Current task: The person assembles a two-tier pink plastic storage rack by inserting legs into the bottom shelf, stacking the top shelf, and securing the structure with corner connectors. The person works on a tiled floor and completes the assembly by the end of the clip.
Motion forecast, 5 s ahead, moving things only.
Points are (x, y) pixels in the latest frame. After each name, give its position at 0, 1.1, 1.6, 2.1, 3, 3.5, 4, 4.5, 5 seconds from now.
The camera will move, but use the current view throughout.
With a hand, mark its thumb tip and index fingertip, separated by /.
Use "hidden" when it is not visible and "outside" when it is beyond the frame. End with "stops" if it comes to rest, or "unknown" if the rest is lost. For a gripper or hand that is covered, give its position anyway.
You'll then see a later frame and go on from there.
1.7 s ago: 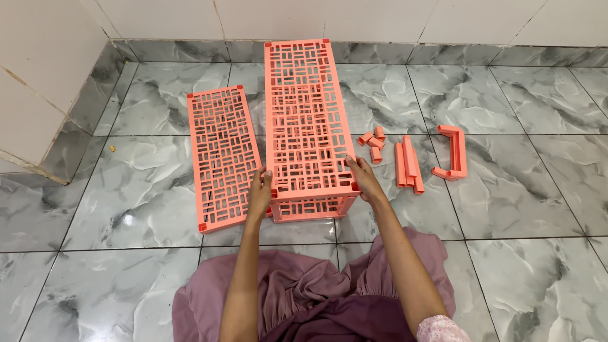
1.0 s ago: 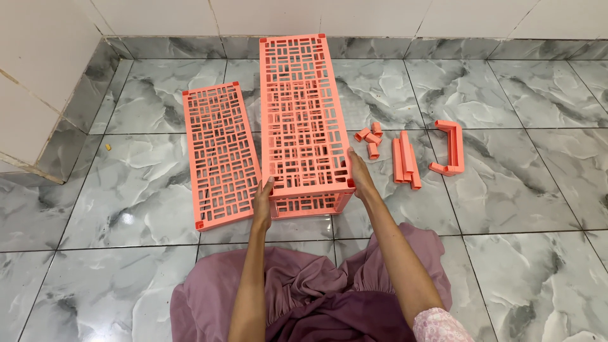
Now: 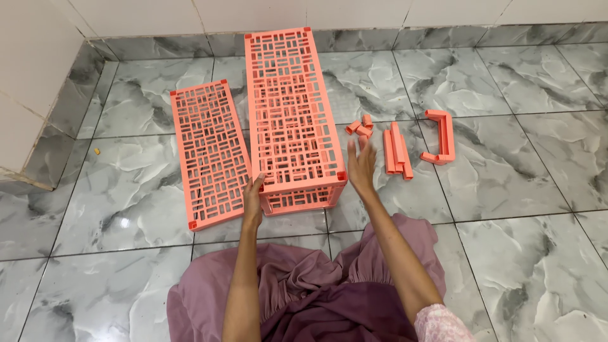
pink two-tier plastic rack: (292, 119) (292, 119) (294, 127) (313, 121) (310, 115) (317, 120) (317, 129) (327, 141) (335, 145)
pink lattice shelf panel: (211, 152) (211, 152) (211, 152) (211, 152) (211, 152) (211, 152) (205, 151) (199, 155) (198, 153)
left hand: (261, 175)/(263, 172) (266, 175)/(259, 177) (292, 188)/(303, 185) (331, 178)/(332, 182) (330, 176)/(330, 181) (315, 196)/(306, 189) (271, 200)/(259, 196) (249, 172)/(237, 167) (229, 195)/(223, 191)
right hand: (349, 142)/(357, 140) (318, 149)/(339, 125) (337, 144)/(352, 122) (366, 140)/(359, 166) (353, 150)/(353, 173) (305, 175)/(308, 142) (327, 177)/(314, 154) (363, 159)/(347, 138) (391, 130)/(371, 118)

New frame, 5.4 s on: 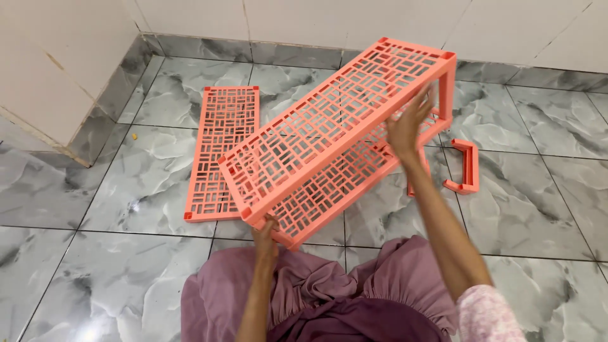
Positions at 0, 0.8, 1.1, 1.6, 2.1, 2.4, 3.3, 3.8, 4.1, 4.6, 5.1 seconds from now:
pink two-tier plastic rack: (337, 143) (312, 132) (321, 130) (328, 131) (325, 132) (325, 130) (325, 132) (341, 131) stops
left hand: (273, 222)/(268, 220) (354, 207)/(348, 211) (361, 212)/(341, 198) (300, 198)/(289, 192) (296, 199)/(291, 192) (296, 199)/(291, 193) (298, 200)/(291, 193) (330, 210)/(328, 198) (328, 210)/(328, 194) (304, 192)/(325, 192) (305, 193)/(324, 194)
right hand: (391, 112)/(409, 91) (345, 147)/(341, 140) (355, 145)/(349, 141) (394, 138)/(388, 164) (373, 154)/(379, 175) (375, 151)/(380, 173) (364, 164)/(368, 181) (342, 146)/(351, 170) (321, 155)/(333, 176) (318, 211)/(332, 196) (322, 200)/(332, 198)

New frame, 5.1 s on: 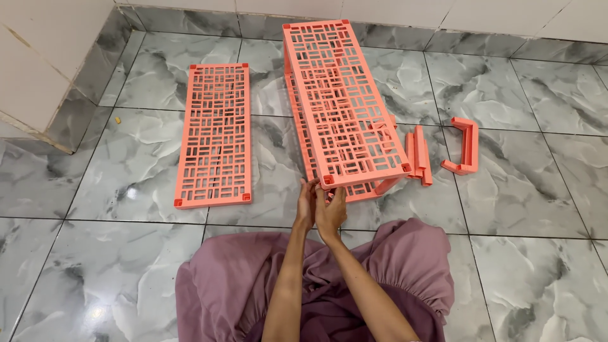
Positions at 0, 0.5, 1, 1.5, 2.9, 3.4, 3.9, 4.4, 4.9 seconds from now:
pink two-tier plastic rack: (337, 107) (335, 112) (339, 125) (339, 124) (344, 127) (347, 130) (332, 124) (333, 118) (332, 118)
pink square tube leg: (421, 147) (421, 147) (421, 147) (421, 147) (421, 147) (421, 147) (421, 147) (416, 140) (427, 129)
left hand: (302, 179)/(322, 179) (307, 175)/(323, 183) (319, 200)/(320, 195) (316, 204)/(318, 203) (318, 205)/(319, 205) (317, 206)/(322, 205) (284, 196)/(295, 191) (279, 194)/(288, 193) (275, 197)/(283, 193)
right hand: (319, 187)/(330, 184) (330, 163)/(336, 187) (307, 162)/(320, 184) (302, 179)/(319, 199) (301, 180)/(315, 198) (301, 180)/(309, 198) (398, 134)/(395, 149) (405, 157)/(423, 160) (423, 147)/(430, 152)

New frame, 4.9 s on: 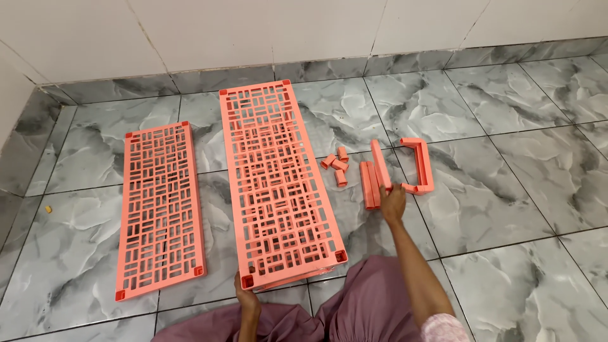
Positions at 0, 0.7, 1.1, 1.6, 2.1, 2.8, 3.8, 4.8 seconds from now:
pink two-tier plastic rack: (275, 183) (276, 200) stops
pink square tube leg: (381, 165) (260, 321) outside outside (236, 321) (235, 318) (240, 318) (230, 277)
left hand: (237, 272)/(247, 264) (230, 283)/(227, 266) (239, 289)/(239, 269) (254, 293)/(248, 273) (263, 297)/(255, 275) (260, 297)/(255, 278) (261, 298)/(255, 278) (249, 264)/(245, 274)
right hand: (381, 184)/(390, 187) (306, 216)/(306, 195) (243, 272)/(240, 239) (247, 274)/(244, 243) (213, 309)/(228, 272) (152, 288)/(170, 208) (167, 282)/(186, 221) (383, 212)/(397, 200)

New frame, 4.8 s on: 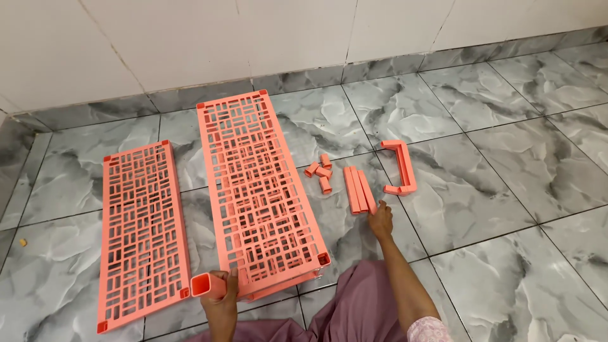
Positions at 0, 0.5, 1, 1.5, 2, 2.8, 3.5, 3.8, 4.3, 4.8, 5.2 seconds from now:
pink two-tier plastic rack: (255, 194) (255, 194) (255, 194) (255, 194) (255, 194) (255, 194) (255, 194) (255, 194) (249, 222) (253, 226) (279, 202)
pink square tube leg: (212, 285) (217, 287) (209, 324) (209, 324) (209, 324) (209, 324) (209, 324) (209, 324) (209, 324) outside (87, 340)
pink square tube leg: (368, 192) (380, 180) (329, 258) (330, 265) (328, 261) (327, 265) (329, 267) (329, 268) (311, 291) outside outside
left hand: (234, 272)/(230, 282) (238, 272)/(236, 289) (238, 294)/(197, 308) (315, 275)/(315, 251) (329, 274)/(318, 254) (328, 273)/(316, 254) (329, 276)/(318, 257) (329, 275)/(319, 256) (326, 301)/(304, 281) outside/(268, 334) outside/(238, 336)
right hand: (368, 211)/(381, 199) (383, 191)/(394, 184) (337, 221)/(333, 200) (333, 241)/(327, 215) (301, 250)/(296, 212) (273, 244)/(285, 190) (273, 246)/(285, 186) (279, 240)/(296, 185) (306, 204)/(315, 190) (304, 187)/(297, 186) (360, 150)/(347, 148)

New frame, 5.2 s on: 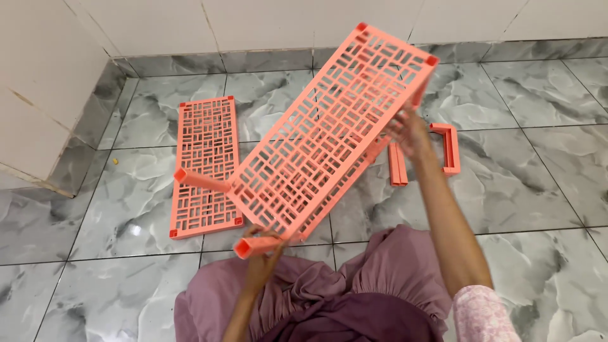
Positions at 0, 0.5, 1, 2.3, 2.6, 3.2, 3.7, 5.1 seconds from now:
pink two-tier plastic rack: (328, 143) (375, 145) (344, 162) (299, 153) (302, 147) (304, 146) (306, 147) (299, 151)
pink square tube leg: (203, 181) (230, 137) (262, 73) (315, 38) (319, 30) (321, 27) (311, 38) (307, 46)
pink square tube leg: (259, 246) (219, 199) (215, 101) (252, 44) (258, 35) (260, 33) (252, 44) (246, 53)
pink square tube leg: (394, 164) (394, 164) (394, 164) (394, 164) (388, 153) (378, 164) (374, 184) (284, 198)
pink square tube leg: (402, 163) (402, 163) (402, 163) (402, 163) (397, 148) (385, 161) (384, 183) (373, 197)
left hand: (283, 247)/(281, 240) (249, 207)/(246, 202) (322, 223)/(325, 210) (287, 237)/(284, 238) (286, 228)/(283, 228) (287, 227)/(285, 221) (294, 227)/(286, 218) (280, 216)/(267, 191)
right hand: (409, 104)/(396, 104) (432, 136)/(429, 126) (349, 169)/(355, 161) (361, 151)/(354, 155) (379, 169)/(392, 151) (372, 194)/(374, 176) (374, 195)/(375, 188) (290, 189)/(286, 164)

